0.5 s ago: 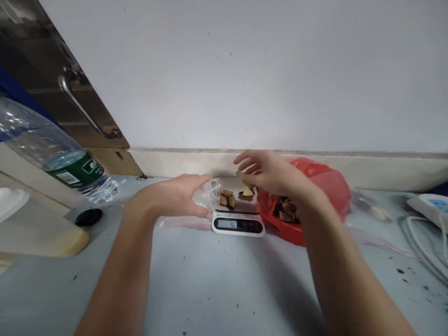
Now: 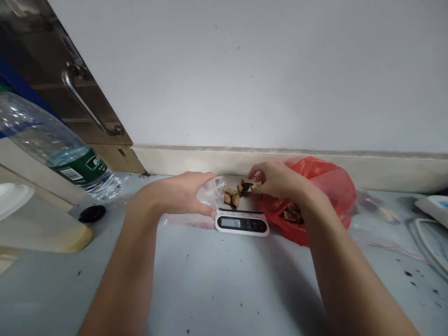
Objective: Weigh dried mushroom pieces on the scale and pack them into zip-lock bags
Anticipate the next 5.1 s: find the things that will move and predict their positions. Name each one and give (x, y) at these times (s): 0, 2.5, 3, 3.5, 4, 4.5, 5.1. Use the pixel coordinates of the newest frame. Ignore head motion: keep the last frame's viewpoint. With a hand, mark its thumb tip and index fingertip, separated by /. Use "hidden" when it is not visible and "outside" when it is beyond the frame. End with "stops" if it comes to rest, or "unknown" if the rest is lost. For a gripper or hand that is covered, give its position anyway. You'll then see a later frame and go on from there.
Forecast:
tan dried mushroom piece: (245, 187) (247, 187) (247, 187) (247, 187) (247, 187) (244, 187) (250, 176)
left hand: (214, 212)/(214, 180) (221, 215)/(218, 183) (221, 213)/(217, 185) (222, 215)/(218, 187) (219, 214)/(217, 182) (219, 213)/(218, 188) (220, 213)/(219, 186)
right hand: (261, 189)/(248, 184) (296, 182)/(297, 186) (305, 199)/(304, 194) (308, 193)/(307, 191) (297, 188)/(295, 183) (256, 192)/(244, 188) (251, 178)/(248, 174)

